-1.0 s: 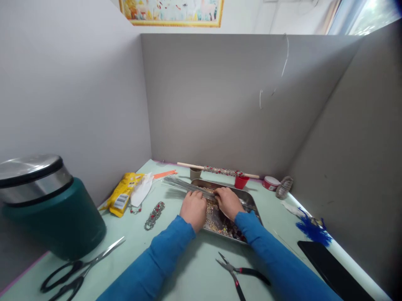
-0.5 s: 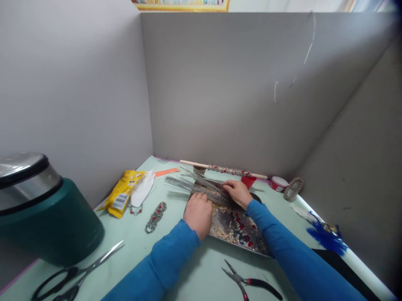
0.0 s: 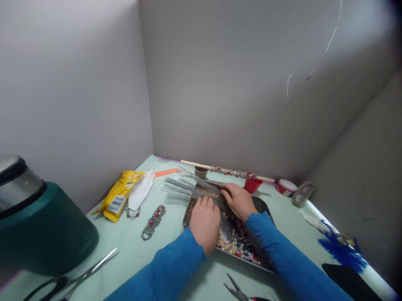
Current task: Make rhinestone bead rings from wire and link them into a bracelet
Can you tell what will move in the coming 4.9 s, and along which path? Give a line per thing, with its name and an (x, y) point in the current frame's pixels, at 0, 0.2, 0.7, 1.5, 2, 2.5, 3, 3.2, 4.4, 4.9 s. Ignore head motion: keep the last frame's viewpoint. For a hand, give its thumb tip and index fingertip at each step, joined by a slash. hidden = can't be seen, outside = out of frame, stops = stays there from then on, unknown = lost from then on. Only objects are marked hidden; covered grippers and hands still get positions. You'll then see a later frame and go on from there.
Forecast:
bundle of silver wires: (199, 190) (197, 190) (187, 190) (189, 192) (192, 193) stops
left hand: (218, 214)/(216, 208) (218, 214)/(217, 209) (216, 218)/(218, 213) (217, 217)/(216, 216) stops
right hand: (222, 190)/(219, 189) (211, 190)/(208, 190) (190, 187)/(191, 188) (191, 184)/(191, 180) (205, 189)/(201, 190) (204, 198)/(203, 201) (207, 195)/(207, 198) stops

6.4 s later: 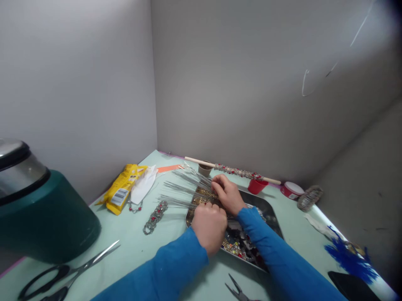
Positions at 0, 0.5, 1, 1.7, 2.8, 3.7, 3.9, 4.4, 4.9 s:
bundle of silver wires: (197, 191) (196, 191) (197, 191) (212, 189) (200, 179) stops
single thin silver wire: hidden hidden (210, 180) (264, 174) (232, 177) (234, 169) stops
left hand: (220, 215)/(220, 218) (220, 216)/(220, 218) (221, 215)/(220, 218) (217, 206)/(221, 204) (226, 176)/(231, 177) (225, 166)/(228, 166) (224, 167)/(228, 166) stops
right hand: (214, 183)/(211, 184) (208, 190)/(205, 190) (213, 182)/(212, 184) (273, 164)/(275, 168) (243, 175)/(241, 177) (249, 171)/(242, 176) (249, 171)/(241, 176) (249, 173)/(240, 178) (243, 173)/(237, 181)

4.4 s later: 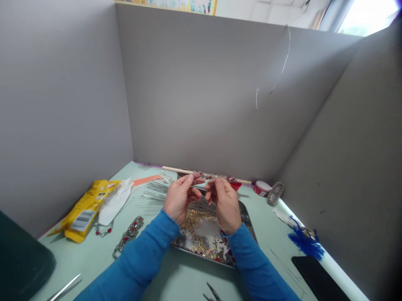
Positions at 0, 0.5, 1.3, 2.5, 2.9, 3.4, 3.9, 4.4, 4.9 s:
single thin silver wire: (204, 177) (204, 178) (201, 189) (201, 186) (203, 185) (209, 190) (214, 203) (213, 202) (209, 195)
left hand: (195, 176)/(200, 175) (194, 176)/(199, 176) (199, 191)/(197, 200) (201, 188)/(202, 196) (205, 187)/(203, 197) (214, 192)/(213, 205) (217, 216)/(215, 225) (218, 208)/(216, 217) (213, 200)/(214, 211)
right hand: (218, 178)/(211, 184) (213, 179)/(209, 187) (199, 199)/(200, 209) (203, 187)/(204, 196) (208, 184)/(205, 187) (211, 191)/(205, 184) (215, 213)/(212, 202) (211, 204)/(213, 198) (210, 191)/(209, 192)

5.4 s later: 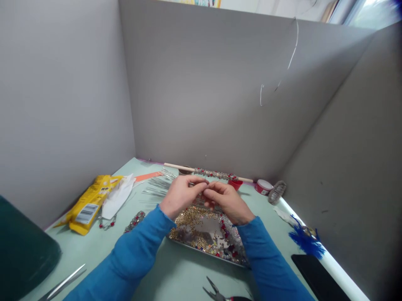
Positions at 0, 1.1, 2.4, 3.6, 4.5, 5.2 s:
left hand: (208, 185)/(210, 186) (203, 177)/(202, 179) (205, 182)/(199, 182) (206, 184)/(204, 188) stops
right hand: (204, 191)/(203, 192) (204, 186)/(204, 182) (210, 180)/(210, 182) (205, 186)/(206, 186) stops

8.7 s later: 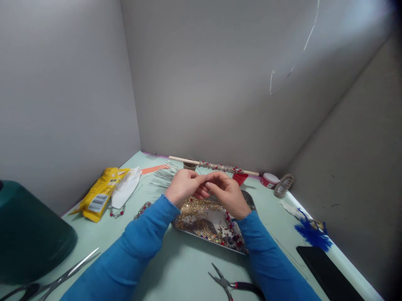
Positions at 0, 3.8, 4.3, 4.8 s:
single thin silver wire: (206, 179) (215, 178) (214, 177) (220, 170)
right hand: (208, 183)/(207, 181) (216, 176)/(218, 178) (215, 176)/(216, 178) (221, 172)/(221, 174)

